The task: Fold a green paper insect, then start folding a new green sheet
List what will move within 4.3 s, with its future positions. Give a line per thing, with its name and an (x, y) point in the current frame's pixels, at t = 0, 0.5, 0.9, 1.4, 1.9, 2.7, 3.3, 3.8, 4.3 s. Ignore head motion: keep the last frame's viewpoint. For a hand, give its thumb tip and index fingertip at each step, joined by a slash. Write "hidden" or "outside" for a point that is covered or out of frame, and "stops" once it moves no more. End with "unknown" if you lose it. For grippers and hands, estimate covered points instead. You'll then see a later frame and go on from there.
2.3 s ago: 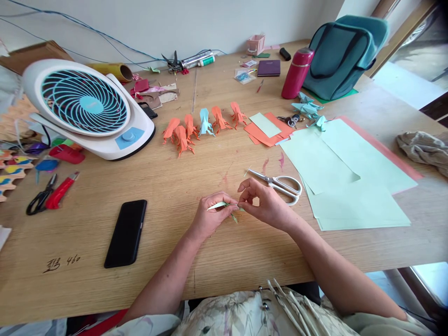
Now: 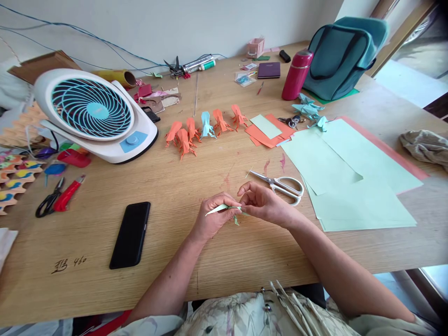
right hand: (240, 209)/(240, 198) (242, 210)/(241, 198) (243, 208)/(242, 198) (243, 207)/(242, 195) (246, 205)/(243, 195) (247, 207)/(240, 194) (244, 208)/(244, 198) (241, 208)/(242, 199) (246, 202)/(244, 208)

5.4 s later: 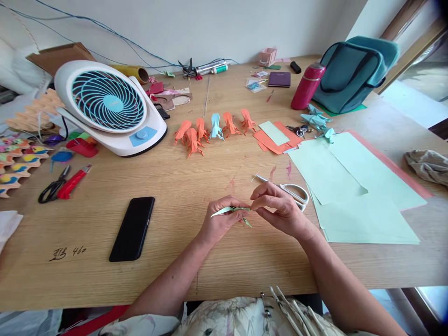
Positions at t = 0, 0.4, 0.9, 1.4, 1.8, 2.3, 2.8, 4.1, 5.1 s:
light green origami insect: (232, 209) (231, 210) (231, 211) (229, 215) (230, 218) (231, 210) (234, 209) (245, 204) (243, 206)
left hand: (253, 214)/(250, 209) (253, 213)/(249, 212) (253, 213)/(247, 213) (246, 210)/(247, 213) (245, 210)/(247, 214) (249, 208)/(250, 209) (249, 208)/(242, 204) (251, 209)/(241, 209) (245, 206)/(243, 206)
right hand: (255, 207)/(251, 213) (254, 207)/(252, 211) (253, 208)/(250, 211) (251, 213)/(250, 211) (250, 210)/(251, 214) (251, 204)/(250, 206) (248, 209)/(250, 210) (246, 203)/(257, 208) (246, 209)/(249, 209)

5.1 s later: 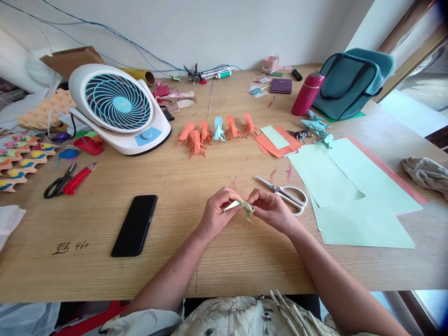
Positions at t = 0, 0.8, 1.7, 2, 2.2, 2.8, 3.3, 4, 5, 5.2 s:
light green origami insect: (243, 205) (246, 219) (239, 208) (239, 210) (241, 208) (242, 205) (237, 203) (235, 203) stops
left hand: (246, 206)/(243, 205) (252, 221)/(252, 219) (238, 205)/(235, 210) (237, 208)/(239, 210) (246, 213)/(244, 208) (245, 208)/(246, 205) (243, 204)/(245, 203) (241, 202)/(241, 205) stops
right hand: (246, 209)/(249, 208) (250, 215)/(249, 216) (244, 208)/(243, 211) (242, 210)/(245, 213) (246, 204)/(249, 209) (252, 203)/(252, 206) (246, 205)/(246, 208) (250, 199)/(252, 203) (247, 205)/(247, 202) (247, 203)/(246, 202)

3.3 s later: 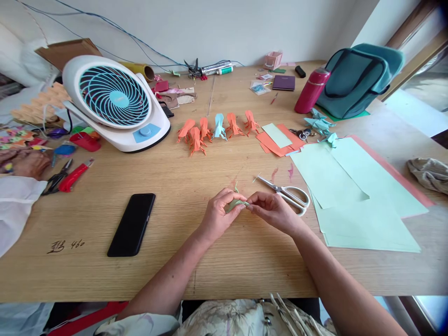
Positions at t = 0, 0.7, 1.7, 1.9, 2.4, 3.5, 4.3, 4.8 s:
light green origami insect: (237, 203) (235, 204) (234, 204) (234, 207) (233, 209) (233, 207) (238, 214) (237, 212)
left hand: (243, 205)/(246, 203) (241, 203)/(241, 205) (242, 204)/(242, 206) (242, 203)/(242, 205) (245, 205)/(244, 205) (243, 207)/(245, 207) (248, 216)/(247, 217) (247, 215)/(246, 194)
right hand: (246, 206)/(246, 209) (251, 199)/(253, 203) (248, 205)/(247, 202) (248, 203)/(246, 203) (250, 205)/(247, 208) (252, 209)/(252, 212) (250, 215)/(252, 219) (250, 215)/(254, 219)

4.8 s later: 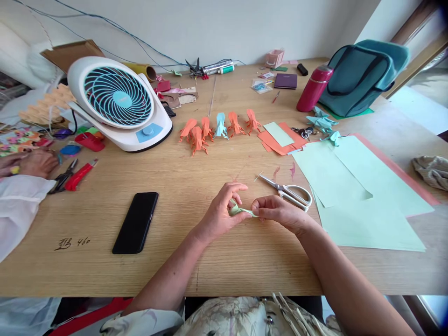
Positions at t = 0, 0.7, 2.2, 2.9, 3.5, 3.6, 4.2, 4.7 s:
left hand: (248, 213)/(248, 192) (250, 213)/(250, 213) (248, 212)/(247, 214) (249, 211)/(249, 212) (249, 208)/(247, 210) stops
right hand: (252, 213)/(256, 217) (251, 213)/(255, 218) (248, 212)/(252, 216) (250, 210)/(251, 202) stops

